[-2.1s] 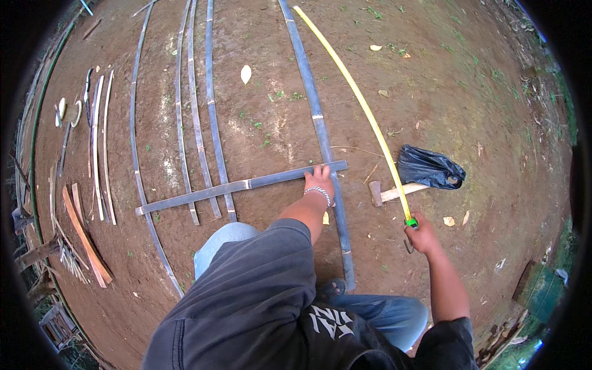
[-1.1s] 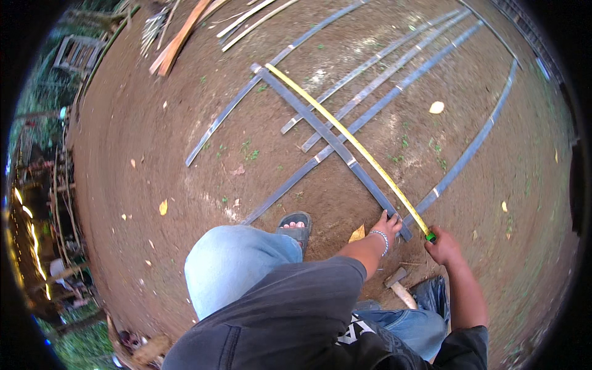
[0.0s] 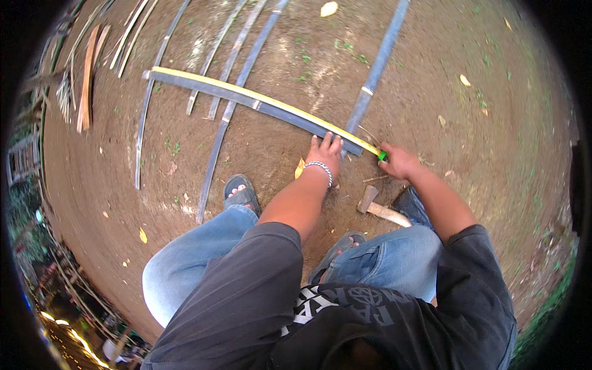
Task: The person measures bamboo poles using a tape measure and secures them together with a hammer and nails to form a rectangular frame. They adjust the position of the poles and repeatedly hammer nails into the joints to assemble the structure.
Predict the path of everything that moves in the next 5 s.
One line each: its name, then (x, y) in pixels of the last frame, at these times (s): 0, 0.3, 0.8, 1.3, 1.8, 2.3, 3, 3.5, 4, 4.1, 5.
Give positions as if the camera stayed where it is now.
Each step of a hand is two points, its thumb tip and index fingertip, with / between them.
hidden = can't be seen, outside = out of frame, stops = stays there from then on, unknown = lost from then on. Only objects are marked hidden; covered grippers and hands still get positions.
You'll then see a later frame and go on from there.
green tape measure: (383, 156) (381, 156) (380, 155) (381, 156) (380, 155) (380, 156) (444, 155) (461, 218) (448, 223) stops
black plastic bag: (410, 203) (410, 203) (410, 203) (410, 203) (410, 203) (410, 203) (410, 203) (410, 203) (401, 229) (411, 209) (414, 215)
right hand: (381, 164)/(381, 148) (380, 163)/(380, 147) (381, 162)/(380, 146) (380, 162)/(379, 146) (380, 162)/(379, 146) (380, 162)/(379, 146) (435, 156)/(447, 140) (456, 215)/(474, 208) (405, 204)/(412, 190) (374, 200)/(376, 191) (350, 198)/(349, 195)

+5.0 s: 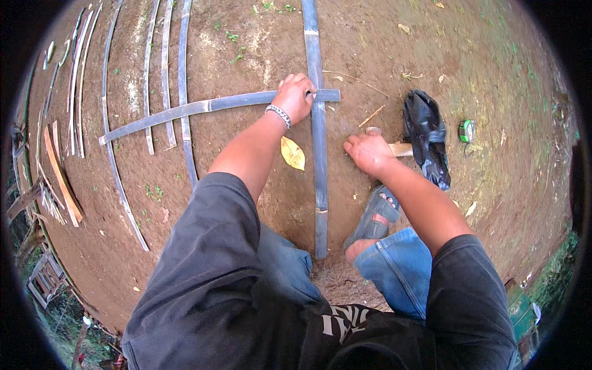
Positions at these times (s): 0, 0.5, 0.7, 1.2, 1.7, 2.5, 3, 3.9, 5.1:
hatchet with wooden handle: (398, 148) (398, 148) (398, 148) (398, 148) (393, 149) (348, 116) (338, 112) (338, 115) (338, 119)
right hand: (355, 152)/(353, 150) (328, 100)/(331, 98) (325, 90)/(328, 89) (375, 127)/(376, 113) (421, 162)/(420, 144) (358, 164)/(365, 141) (349, 158)/(355, 133) stops

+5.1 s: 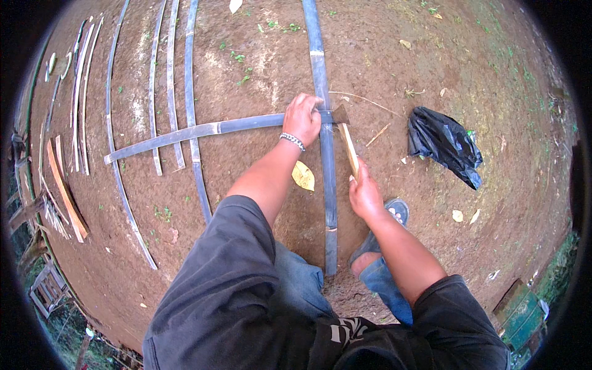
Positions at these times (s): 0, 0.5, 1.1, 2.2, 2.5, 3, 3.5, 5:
hatchet with wooden handle: (347, 142) (347, 142) (355, 137) (377, 141) (369, 138) (350, 135) (346, 136) (525, 325)
right hand: (354, 179)/(360, 156) (354, 180)/(359, 160) (357, 175)/(365, 151) (361, 171)/(368, 148) (362, 172)/(370, 151) (358, 173)/(363, 153) (361, 175)/(363, 155) (494, 358)/(507, 340)

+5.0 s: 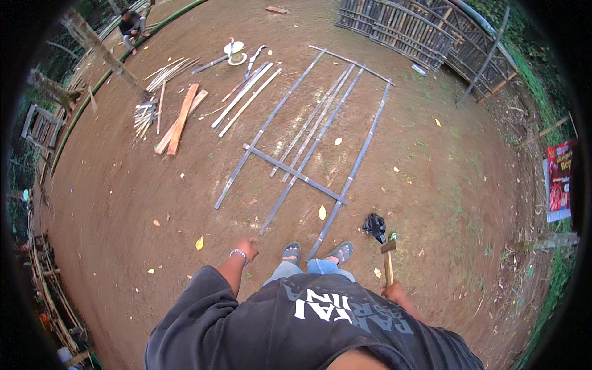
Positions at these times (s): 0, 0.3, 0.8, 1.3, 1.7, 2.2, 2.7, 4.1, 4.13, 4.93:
hatchet with wooden handle: (388, 262) (376, 257) (380, 276) (364, 296) (366, 300) (364, 291) (364, 289) (361, 295) stops
left hand: (257, 253)/(255, 245) (248, 257)/(246, 247) (225, 261)/(223, 260) (244, 239)/(237, 243) (244, 238)/(238, 238) (237, 246)/(238, 246) (234, 255)/(230, 255) (245, 243)/(241, 243) stops
right hand: (380, 292)/(387, 288) (372, 288)/(378, 283) (371, 301)/(377, 304) (359, 320)/(364, 323) (360, 323)/(365, 328) (361, 314)/(369, 318) (362, 312)/(368, 316) (356, 317)/(363, 321) stops

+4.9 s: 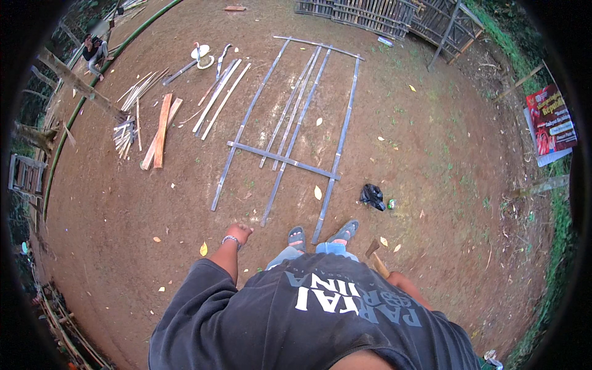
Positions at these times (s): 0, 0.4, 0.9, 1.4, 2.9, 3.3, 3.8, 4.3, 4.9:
hatchet with wooden handle: (377, 259) (376, 259) (375, 258) (377, 260) (377, 258) (376, 257) (376, 258) (374, 252) (384, 226)
right hand: (379, 285)/(386, 286) (379, 283)/(386, 284) (379, 283)/(386, 286) (379, 284)/(387, 283) (381, 283)/(389, 282) (378, 282)/(387, 285) (379, 283)/(385, 285) (383, 279)/(390, 276) (381, 253)/(387, 251)

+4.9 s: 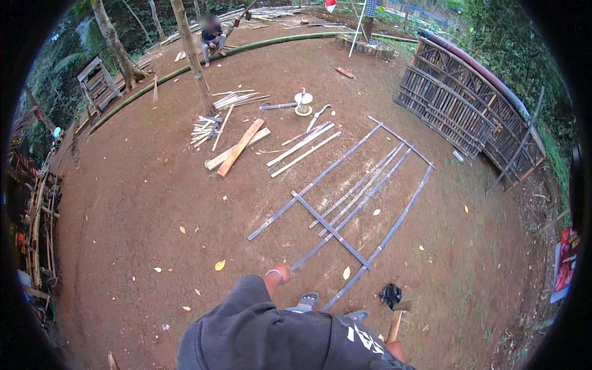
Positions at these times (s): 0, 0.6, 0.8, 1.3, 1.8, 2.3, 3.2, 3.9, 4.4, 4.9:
hatchet with wooden handle: (396, 323) (403, 278) (404, 281) (400, 292) (397, 299) (397, 298) (400, 314) (389, 353) (375, 345) (375, 344)
left hand: (288, 278)/(286, 275) (379, 307)/(382, 309) (376, 305)/(379, 303) (375, 307)/(377, 303) (372, 309)/(370, 306) (372, 310)/(370, 307) (340, 298)/(338, 296) (296, 285)/(290, 281) (289, 280)/(283, 279) (292, 279)/(286, 279)
right hand: (382, 345)/(387, 345) (381, 304)/(386, 300) (381, 306)/(385, 302) (377, 310)/(381, 305) (376, 314)/(378, 311) (376, 313)/(378, 309) (381, 321)/(384, 318) (371, 363)/(370, 365) (365, 367)/(371, 365) (363, 367)/(370, 366)

